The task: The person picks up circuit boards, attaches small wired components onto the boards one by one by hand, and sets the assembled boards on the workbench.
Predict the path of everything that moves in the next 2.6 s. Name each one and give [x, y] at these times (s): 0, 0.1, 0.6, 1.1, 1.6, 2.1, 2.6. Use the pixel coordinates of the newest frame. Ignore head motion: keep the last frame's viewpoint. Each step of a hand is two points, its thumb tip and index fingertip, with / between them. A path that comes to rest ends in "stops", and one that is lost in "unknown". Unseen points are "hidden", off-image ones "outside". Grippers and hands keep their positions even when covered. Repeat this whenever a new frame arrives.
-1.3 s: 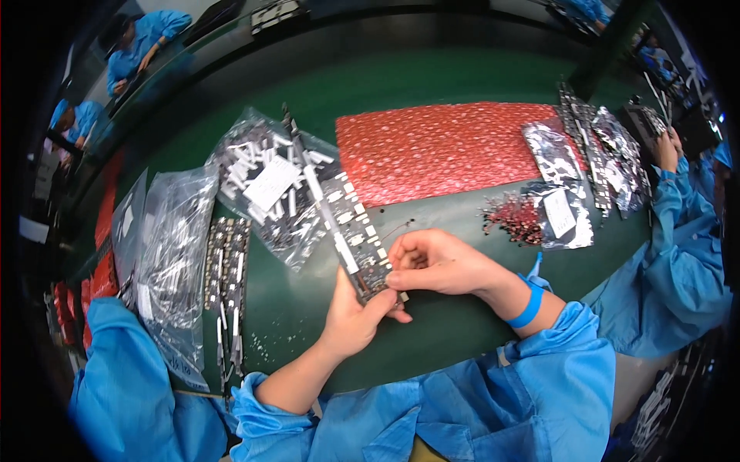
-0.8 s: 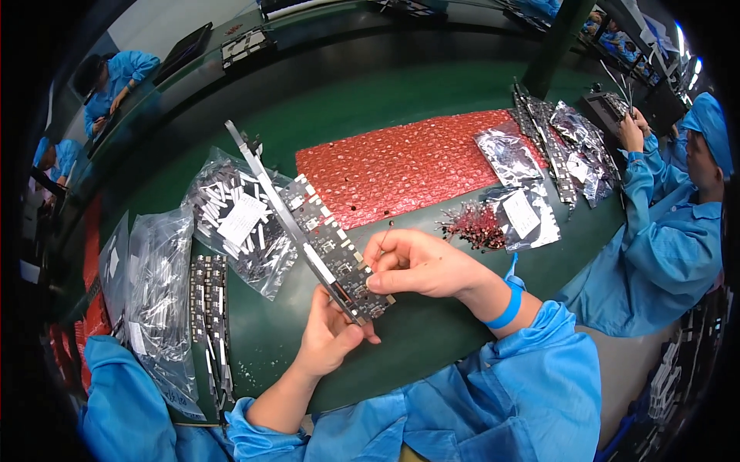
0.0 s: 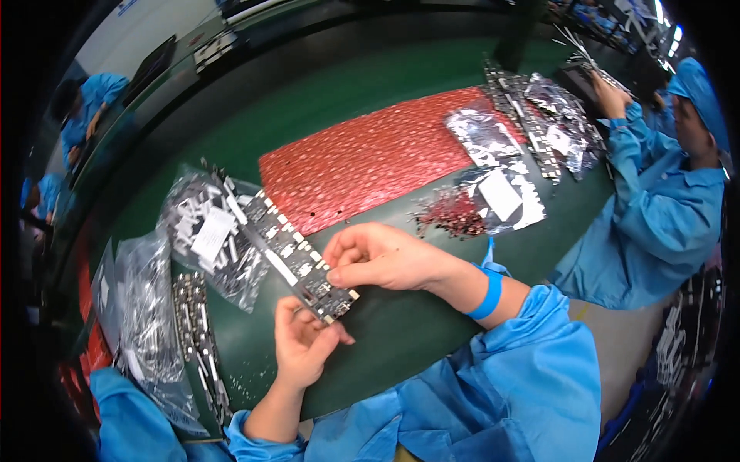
black circuit board panel with ribbon cables: [291, 254] [308, 235] [531, 84] [536, 133] [531, 132] hidden hidden
left hand: [335, 330]/[313, 298] [344, 332]/[323, 298] [368, 341]/[352, 308] [370, 345]/[358, 311] [371, 343]/[357, 314] [372, 342]/[360, 317] [391, 335]/[378, 313]
right hand: [335, 278]/[328, 267] [351, 257]/[344, 248] [561, 102]/[552, 93] [560, 159]/[559, 159] [549, 159]/[556, 161] [544, 160]/[559, 154] [575, 146]/[583, 146]

